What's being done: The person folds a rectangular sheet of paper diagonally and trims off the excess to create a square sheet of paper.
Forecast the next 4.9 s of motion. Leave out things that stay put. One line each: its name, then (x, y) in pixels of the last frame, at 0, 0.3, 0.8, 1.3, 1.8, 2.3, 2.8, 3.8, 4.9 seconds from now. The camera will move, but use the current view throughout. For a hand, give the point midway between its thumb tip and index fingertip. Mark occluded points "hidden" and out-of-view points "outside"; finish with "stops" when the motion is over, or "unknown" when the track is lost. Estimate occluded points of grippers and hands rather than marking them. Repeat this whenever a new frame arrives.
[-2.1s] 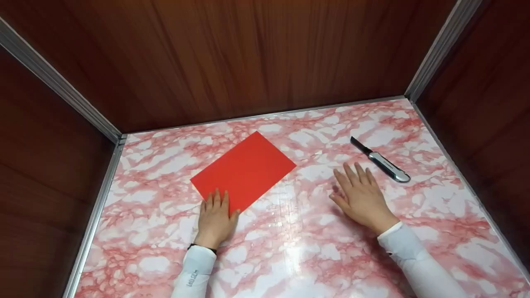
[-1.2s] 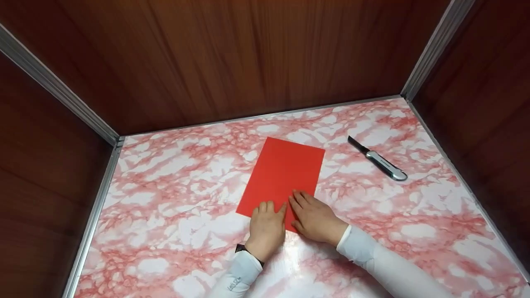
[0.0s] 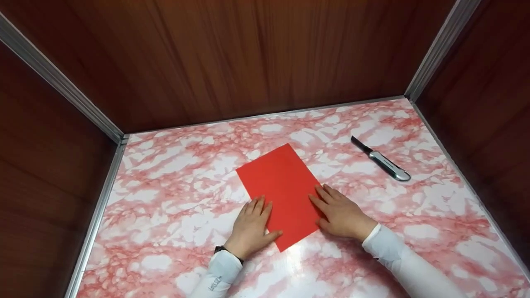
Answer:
red sheet of paper: (284, 194) (284, 189) (285, 190) (285, 190) (285, 189) (285, 187) (282, 186) stops
left hand: (281, 214) (288, 212) (290, 213) (282, 209) (280, 207) (278, 203) (276, 204) (265, 196) (284, 190)
right hand: (317, 205) (308, 214) (313, 216) (315, 215) (316, 210) (322, 202) (335, 187) (337, 190) (338, 192)

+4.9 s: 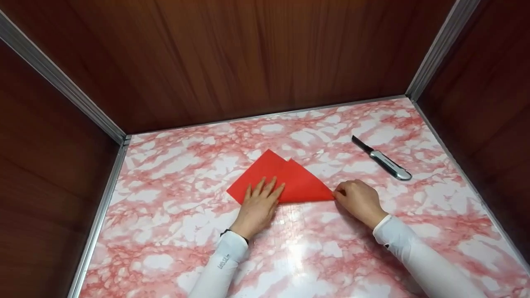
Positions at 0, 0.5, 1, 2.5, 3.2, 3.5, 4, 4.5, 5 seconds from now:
left hand: (284, 190) (292, 200) (292, 198) (292, 191) (291, 190) stops

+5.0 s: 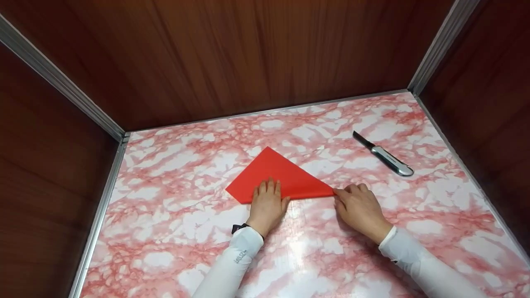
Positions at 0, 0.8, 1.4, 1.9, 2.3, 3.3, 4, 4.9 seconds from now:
right hand: (338, 193) (338, 193) (338, 193) (337, 194) (320, 191) (298, 205) stops

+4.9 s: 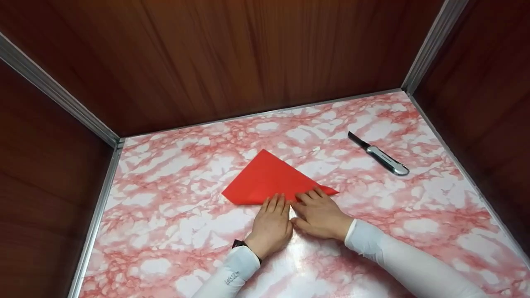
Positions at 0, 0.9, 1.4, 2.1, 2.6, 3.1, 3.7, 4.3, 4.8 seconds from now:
right hand: (295, 208) (297, 209) (295, 209) (292, 210) (301, 210) (308, 208) (322, 205) (331, 203) (341, 201)

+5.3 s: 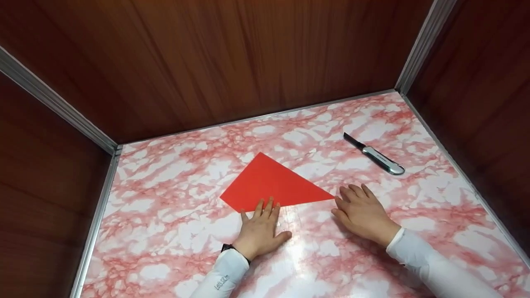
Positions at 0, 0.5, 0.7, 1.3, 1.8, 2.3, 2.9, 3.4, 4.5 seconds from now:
red sheet of paper: (271, 185) (271, 185) (271, 185) (271, 186) (272, 186) (285, 189) (290, 190) stops
right hand: (338, 202) (338, 202) (338, 202) (338, 203) (339, 198) (327, 191) (314, 195) unknown

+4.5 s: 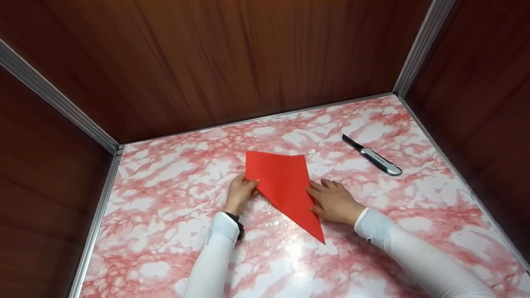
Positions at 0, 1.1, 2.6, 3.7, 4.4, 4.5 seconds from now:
red sheet of paper: (288, 187) (279, 152) (285, 157) (287, 158) (294, 170) (295, 172)
left hand: (259, 173) (251, 153) (252, 162) stops
right hand: (312, 196) (312, 146) (318, 143) (319, 147) stops

